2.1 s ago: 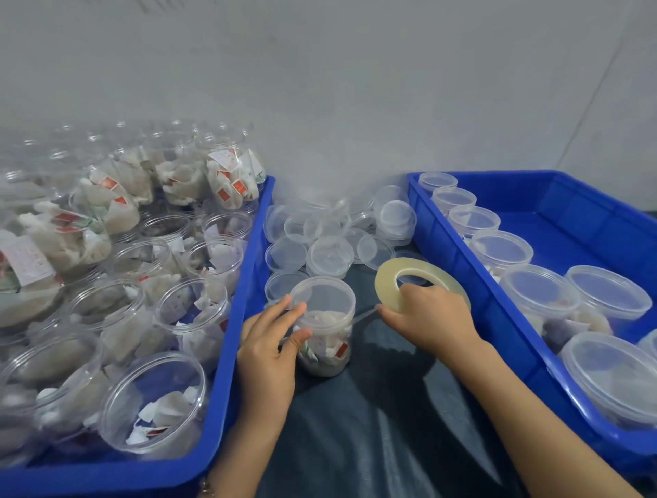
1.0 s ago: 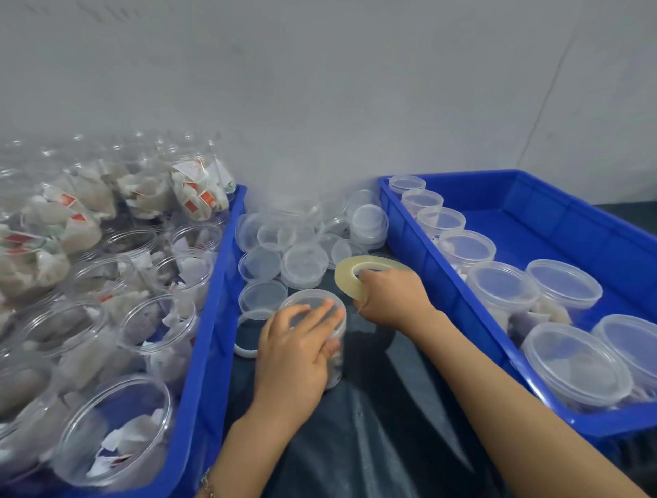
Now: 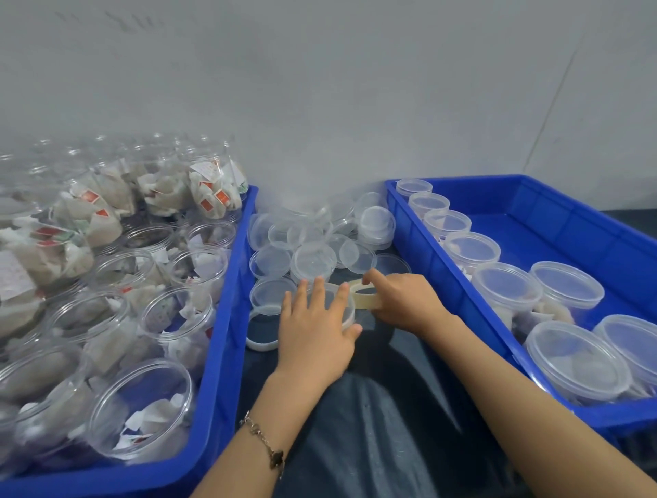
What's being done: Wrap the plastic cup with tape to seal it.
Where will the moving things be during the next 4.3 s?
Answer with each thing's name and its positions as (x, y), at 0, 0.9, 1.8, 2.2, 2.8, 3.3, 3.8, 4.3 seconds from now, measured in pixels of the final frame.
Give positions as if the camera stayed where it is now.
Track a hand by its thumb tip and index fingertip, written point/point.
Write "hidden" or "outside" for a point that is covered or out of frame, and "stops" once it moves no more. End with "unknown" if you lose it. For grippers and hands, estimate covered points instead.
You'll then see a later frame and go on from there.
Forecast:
clear plastic cup of tea bags with lid: (334, 318) (324, 335) (320, 330) (315, 344) (314, 333) (321, 330) (325, 328) (329, 325)
roll of clear yellowish tape: (372, 294) (352, 282) (348, 294) (365, 307) (335, 294) (325, 286) (370, 303) (369, 313)
left hand: (359, 315)/(344, 269) (335, 336)/(352, 294) (348, 326)/(315, 288) (331, 329)/(313, 276) (333, 339)/(309, 302) (335, 340)/(330, 311) (306, 334)/(337, 301) (367, 317)/(319, 253)
right hand: (370, 299)/(368, 280) (349, 317)/(350, 304) (337, 314)/(336, 277) (353, 323)/(361, 300) (331, 306)/(327, 301) (326, 298)/(324, 289) (347, 330)/(355, 269) (348, 317)/(355, 275)

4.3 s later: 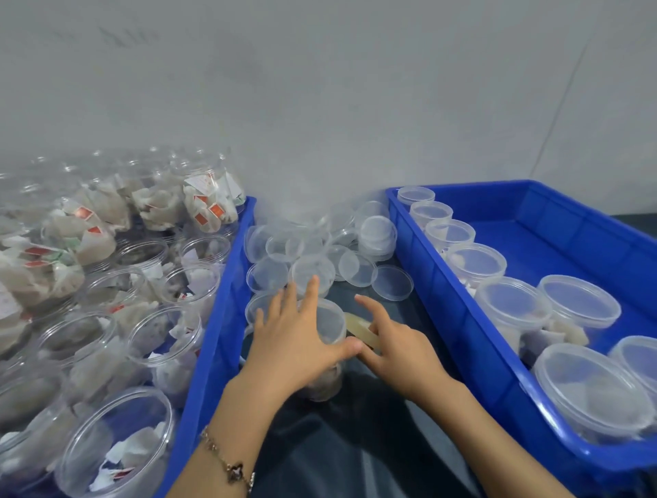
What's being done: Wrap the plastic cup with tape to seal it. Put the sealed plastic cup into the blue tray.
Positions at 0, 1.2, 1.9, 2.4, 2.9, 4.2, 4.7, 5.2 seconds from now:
clear plastic cup of tea bags with lid: (322, 347) (311, 328) (347, 351) (343, 354) (333, 371) (525, 260) (531, 264) (531, 264)
roll of clear yellowish tape: (365, 334) (355, 311) (367, 316) (385, 335) (381, 340) stops
left hand: (362, 339)/(312, 270) (340, 316)/(279, 289) (367, 356)/(318, 300) (384, 343)/(327, 278) (308, 333)/(304, 316) (519, 265)/(509, 251) (431, 251)/(418, 240) (246, 264)/(239, 262)
right hand: (343, 338)/(350, 292) (338, 311)/(337, 291) (337, 333)/(342, 302) (348, 354)/(347, 338) (336, 343)/(355, 306) (507, 265)/(535, 253) (416, 230)/(420, 231) (249, 265)/(252, 268)

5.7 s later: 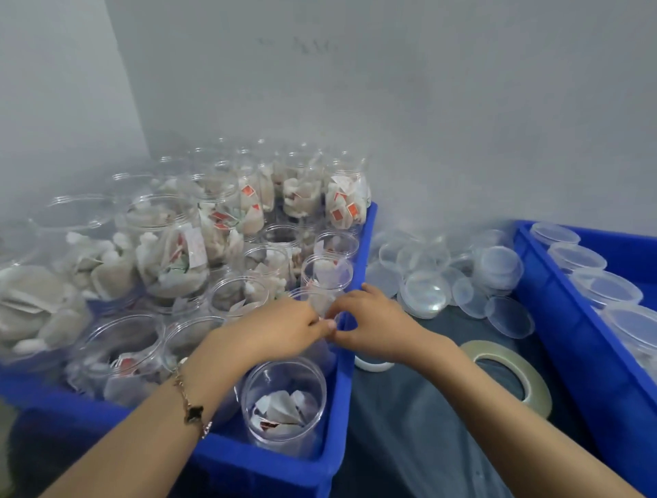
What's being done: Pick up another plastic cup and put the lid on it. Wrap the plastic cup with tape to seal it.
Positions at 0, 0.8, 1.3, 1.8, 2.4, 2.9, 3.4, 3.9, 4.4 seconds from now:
clear plastic cup of tea bags with white label: (167, 249) (174, 238) (247, 226) (425, 303) (430, 347) (432, 348) (426, 354) (428, 363) (432, 361)
round translucent plastic lid: (424, 293) (424, 293) (424, 293) (424, 293) (424, 293) (431, 292) (440, 322) stops
left hand: (333, 321)/(311, 344) (186, 252)/(135, 233) (256, 243)/(193, 208) (468, 322)/(407, 295) (469, 374)/(407, 336) (466, 375)/(404, 338) (465, 371)/(414, 324) (466, 384)/(413, 329) (470, 385)/(416, 329)
right hand: (327, 331)/(322, 313) (188, 257)/(202, 229) (251, 256)/(256, 216) (455, 331)/(449, 326) (459, 314)/(445, 302) (452, 300)/(445, 288) (449, 343)/(440, 321) (407, 332)/(394, 293) (422, 314)/(450, 317)

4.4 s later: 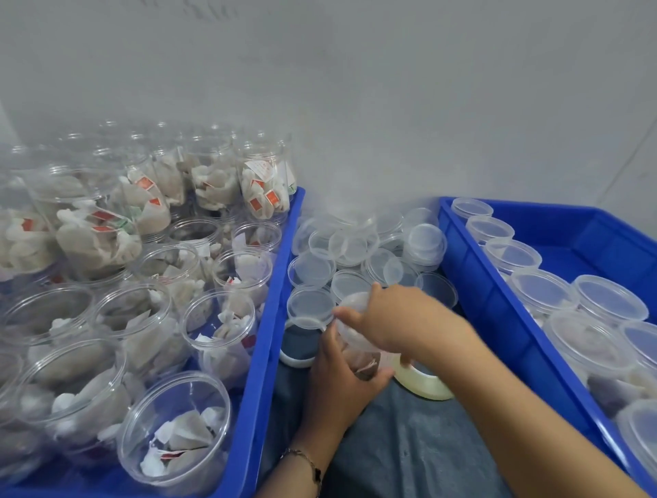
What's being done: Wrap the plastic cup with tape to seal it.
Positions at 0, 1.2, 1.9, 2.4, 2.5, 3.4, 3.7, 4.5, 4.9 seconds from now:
roll of clear yellowish tape: (426, 365) (426, 365) (433, 359) (445, 373) (444, 374) (435, 379) (434, 390) (466, 338) (461, 329)
left hand: (394, 369)/(343, 318) (387, 367)/(354, 332) (388, 373)/(332, 326) (373, 374)/(326, 333) (391, 396)/(384, 356) (398, 400)/(390, 408) (374, 389)/(364, 392) (349, 346)/(345, 354) (348, 359)/(339, 353)
right hand: (341, 304)/(373, 302) (329, 317)/(327, 295) (399, 386)/(417, 375) (419, 391)/(434, 396) (416, 396)/(433, 396) (396, 410)/(419, 401) (415, 438)/(426, 399) (439, 355)/(460, 369) (434, 345)/(455, 358)

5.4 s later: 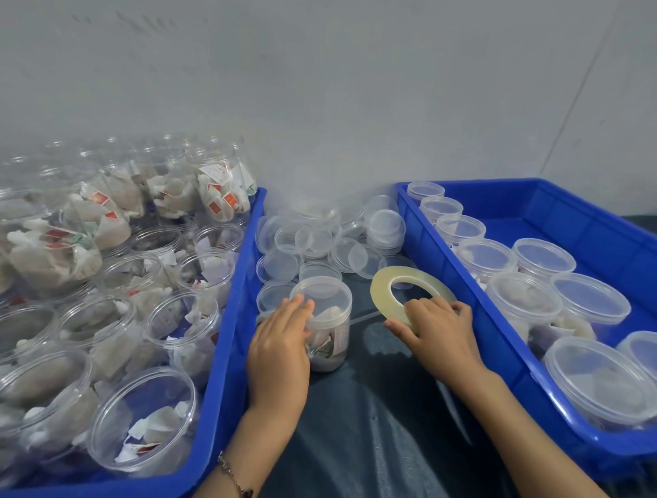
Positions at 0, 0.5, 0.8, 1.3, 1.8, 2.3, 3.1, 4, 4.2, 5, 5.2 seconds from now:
roll of clear yellowish tape: (414, 298) (418, 289) (407, 282) (376, 277) (393, 288) (394, 298) (356, 283) (405, 305) (393, 286) (386, 311) (384, 305)
clear plastic cup of tea bags with white label: (323, 323) (323, 318) (324, 328) (335, 340) (341, 338) (342, 350) (329, 346) (333, 344) (330, 340) stops
round translucent plastic lid: (320, 300) (321, 300) (322, 305) (335, 318) (342, 311) (339, 323) (324, 321) (327, 319) (325, 316) (327, 310) (328, 316)
left hand: (299, 342)/(308, 307) (361, 327)/(275, 282) (352, 333)/(293, 288) (358, 360)/(323, 305) (391, 318)/(303, 276) (371, 335)/(351, 278) (326, 338)/(353, 289) (355, 334)/(358, 300) (333, 357)/(349, 327) (363, 321)/(345, 273) (356, 330)/(350, 283)
right hand: (386, 318)/(410, 325) (385, 317)/(411, 317) (379, 313)/(408, 309) (355, 306)/(379, 292) (374, 302)/(394, 304) (408, 319)/(400, 311) (353, 314)/(354, 296) (369, 344)/(374, 294) (353, 331)/(362, 280) (390, 315)/(365, 271) (410, 303)/(388, 276)

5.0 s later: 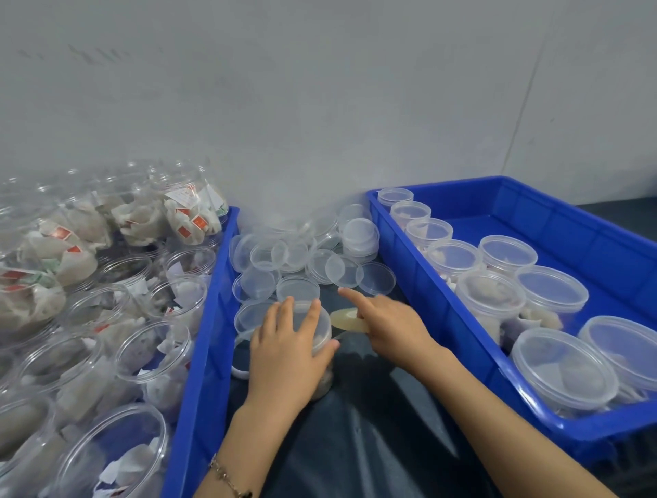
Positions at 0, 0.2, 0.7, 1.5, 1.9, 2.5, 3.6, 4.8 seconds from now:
roll of clear yellowish tape: (361, 320) (360, 314) (341, 300) (355, 335) (380, 321) (372, 302) (360, 317) (386, 331)
clear plastic cup of tea bags with white label: (308, 349) (308, 354) (311, 358) (305, 352) (305, 358) (307, 349) hidden (456, 209)
round translucent plastic lid: (302, 325) (303, 331) (306, 334) (298, 333) (300, 332) (301, 331) hidden (461, 171)
left hand: (337, 333)/(317, 287) (332, 343)/(322, 296) (329, 353)/(336, 304) (352, 351)/(326, 320) (353, 344)/(321, 295) (330, 327)/(314, 303) (331, 322)/(319, 314) (424, 175)/(425, 178)
right hand: (367, 323)/(337, 283) (385, 309)/(362, 285) (360, 312)/(348, 284) (351, 351)/(344, 290) (348, 346)/(361, 275) (330, 328)/(337, 287) (335, 330)/(338, 312) (453, 217)/(465, 169)

